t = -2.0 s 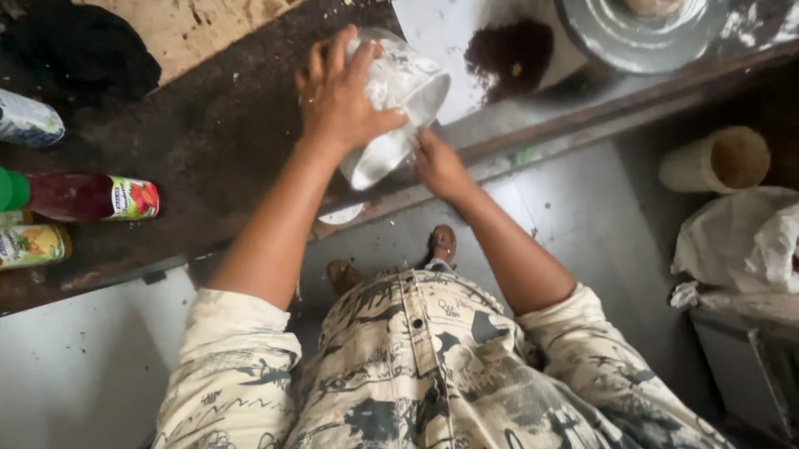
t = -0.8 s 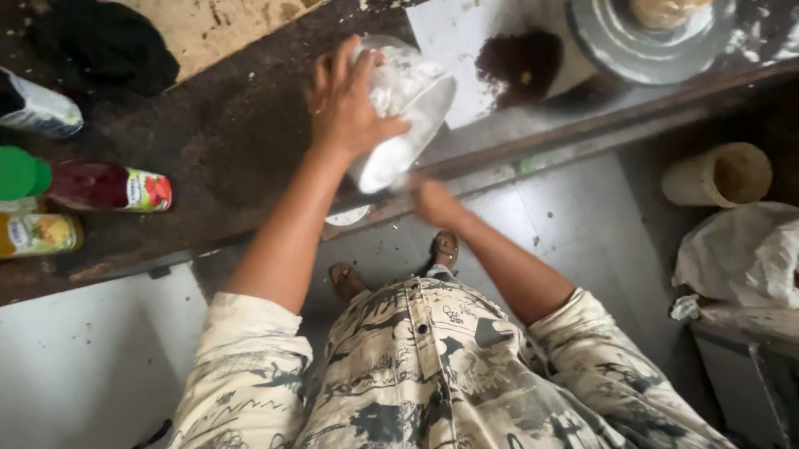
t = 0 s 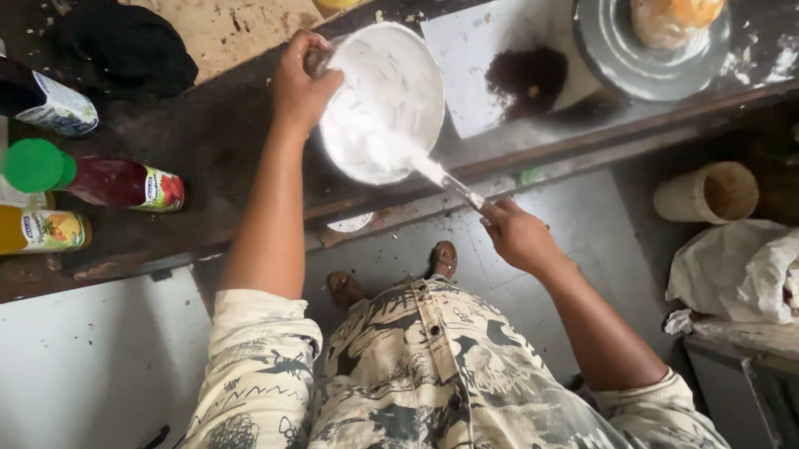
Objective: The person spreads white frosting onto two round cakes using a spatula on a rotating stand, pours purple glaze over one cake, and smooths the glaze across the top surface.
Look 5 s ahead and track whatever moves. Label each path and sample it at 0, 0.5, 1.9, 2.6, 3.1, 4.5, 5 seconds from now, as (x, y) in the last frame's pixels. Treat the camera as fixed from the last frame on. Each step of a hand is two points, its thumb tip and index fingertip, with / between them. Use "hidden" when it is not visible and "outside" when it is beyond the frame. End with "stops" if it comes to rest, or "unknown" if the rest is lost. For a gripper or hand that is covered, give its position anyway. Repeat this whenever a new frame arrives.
metal bowl of white frosting: (381, 104) (371, 118) (379, 116) (373, 103) stops
long black-handled icing spatula: (456, 187) (439, 133) (412, 104) (445, 162) (463, 151) (424, 177) (408, 181)
left hand: (331, 73)/(321, 53) (354, 66)/(357, 57) (359, 83)/(356, 83) (374, 82)/(381, 70) (377, 84)/(384, 76) (365, 85)/(371, 78) (367, 90)/(369, 86)
right hand: (484, 222)/(476, 207) (457, 156)/(451, 147) (412, 127)/(405, 128) (449, 179)/(439, 178) (439, 161)/(436, 154) (426, 185)/(412, 179) (422, 187)/(413, 179)

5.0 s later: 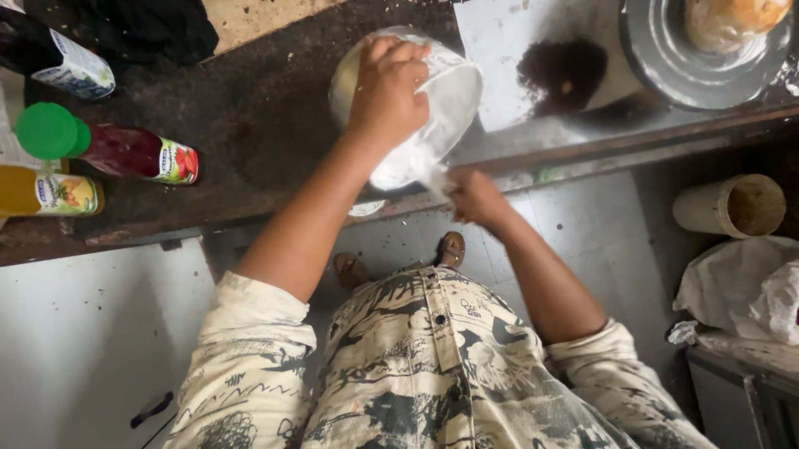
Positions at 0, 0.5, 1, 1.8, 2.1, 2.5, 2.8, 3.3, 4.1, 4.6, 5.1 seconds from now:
metal bowl of white frosting: (415, 107) (412, 89) (273, 219) stops
long black-handled icing spatula: (439, 185) (540, 217) outside (726, 169) (726, 128) (709, 148) (738, 126) (748, 129) (711, 179) (734, 157) (717, 164)
round grey rotating cake stand: (707, 44) (707, 44) (707, 44) (664, 102) (619, 119) (600, 131) (600, 123) (594, 114) (593, 116) (585, 117) (594, 121)
small round layered cake: (734, 21) (734, 21) (734, 21) (694, 89) (648, 99) (622, 107) (619, 99) (607, 97) (619, 107) stops
left hand: (415, 91)/(419, 87) (348, 100)/(346, 103) (520, 152)/(506, 111) (604, 154)/(585, 95) (560, 158)/(519, 101) (544, 156)/(497, 96) (512, 139)/(452, 100) (494, 155)/(454, 121) (488, 155)/(467, 132) (487, 157)/(464, 130) (499, 171)/(480, 142)
right hand: (452, 192)/(444, 183) (552, 224)/(536, 207) (779, 173)/(770, 160) (731, 167)/(724, 163) (719, 163)/(707, 156) (718, 160)/(713, 149) (727, 164)/(718, 153) (737, 172)/(729, 163) (717, 201)/(712, 189) (727, 185)/(718, 175) (709, 196)/(709, 180)

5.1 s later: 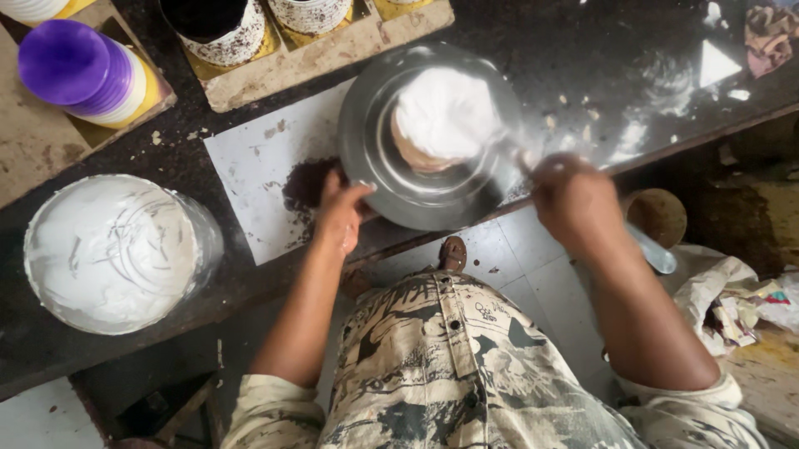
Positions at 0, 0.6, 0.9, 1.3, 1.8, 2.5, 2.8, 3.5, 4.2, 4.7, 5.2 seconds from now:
metal bowl of white frosting: (116, 253) (116, 253) (116, 253) (116, 253) (116, 253) (116, 253) (116, 253) (137, 218) (118, 225) (137, 235) (99, 232)
long black-handled icing spatula: (531, 166) (516, 189) (524, 183) (522, 179) (530, 94) (511, 84) (552, 64) (255, 190) (286, 265) (425, 176) (500, 77)
round grey rotating cake stand: (432, 136) (428, 129) (429, 130) (433, 124) (436, 123) (437, 121) (422, 115) (422, 115) (422, 115) (422, 115) (421, 123)
small round layered cake: (443, 118) (434, 117) (433, 119) (443, 114) (455, 109) (452, 109) (432, 103) (432, 103) (432, 103) (432, 103) (426, 111)
left hand: (370, 186)/(356, 162) (356, 171)/(336, 153) (346, 145)/(321, 130) (352, 100)/(325, 86) (366, 127)/(347, 100) (373, 141)/(347, 117) (345, 169)/(317, 157) (138, 236)/(121, 226) (141, 227)/(135, 238) (150, 271)/(119, 271) (395, 199)/(385, 180)
right hand: (530, 193)/(528, 179) (525, 197)/(521, 191) (530, 197)/(523, 192) (538, 186)/(532, 181) (525, 111)/(519, 96) (516, 97)/(510, 76) (551, 85)/(536, 63) (276, 193)/(270, 191) (284, 256)/(274, 252) (450, 208)/(435, 203) (534, 64)/(555, 78)

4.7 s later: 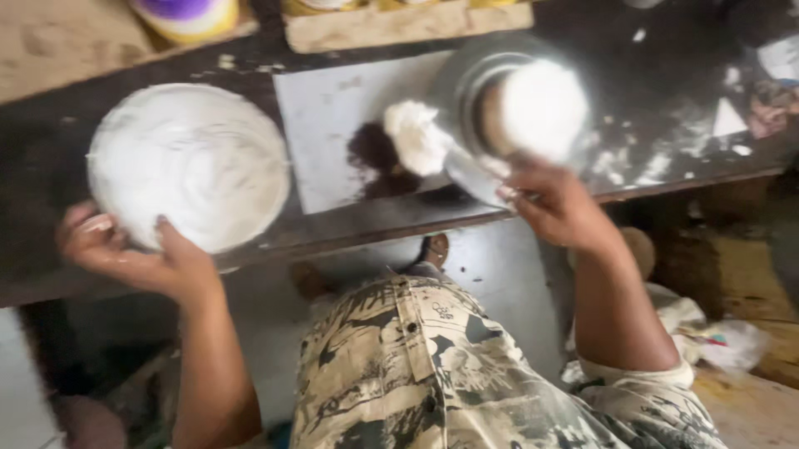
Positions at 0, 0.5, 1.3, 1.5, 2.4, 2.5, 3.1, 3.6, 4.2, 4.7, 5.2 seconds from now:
metal bowl of white frosting: (190, 168) (161, 157) (161, 157) (161, 157) (172, 169) (190, 158) (257, 133) (260, 139) (188, 165) stops
long black-handled icing spatula: (487, 168) (607, 91) (565, 39) (573, 42) (524, 24) (455, 68) (322, 145) (345, 200) (546, 154) (562, 127) (579, 47)
round grey rotating cake stand: (509, 118) (486, 116) (501, 107) (496, 113) (498, 97) (498, 97) (498, 97) (498, 97) (498, 97) (506, 116) (504, 104)
small round layered cake: (534, 110) (506, 106) (485, 108) (480, 108) (457, 77) (457, 77) (457, 77) (457, 77) (457, 77) (525, 102) (487, 91)
left hand: (177, 210)/(143, 203) (432, 185)/(421, 164) (458, 181)/(456, 168) (457, 185)/(454, 171) (281, 189)/(227, 190) (188, 189)/(135, 192) (222, 153)/(211, 133) (223, 159)/(218, 169) (389, 175)/(369, 155) (433, 174)/(420, 155) (452, 165)/(448, 150)
right hand: (505, 204)/(492, 197) (651, 86)/(661, 103) (548, 101)/(553, 104) (543, 111)/(545, 105) (554, 46)/(570, 49) (495, 73)/(508, 82) (337, 158)/(340, 154) (348, 196)/(335, 198) (567, 189)/(559, 184) (612, 120)/(594, 119) (542, 106)/(537, 101)

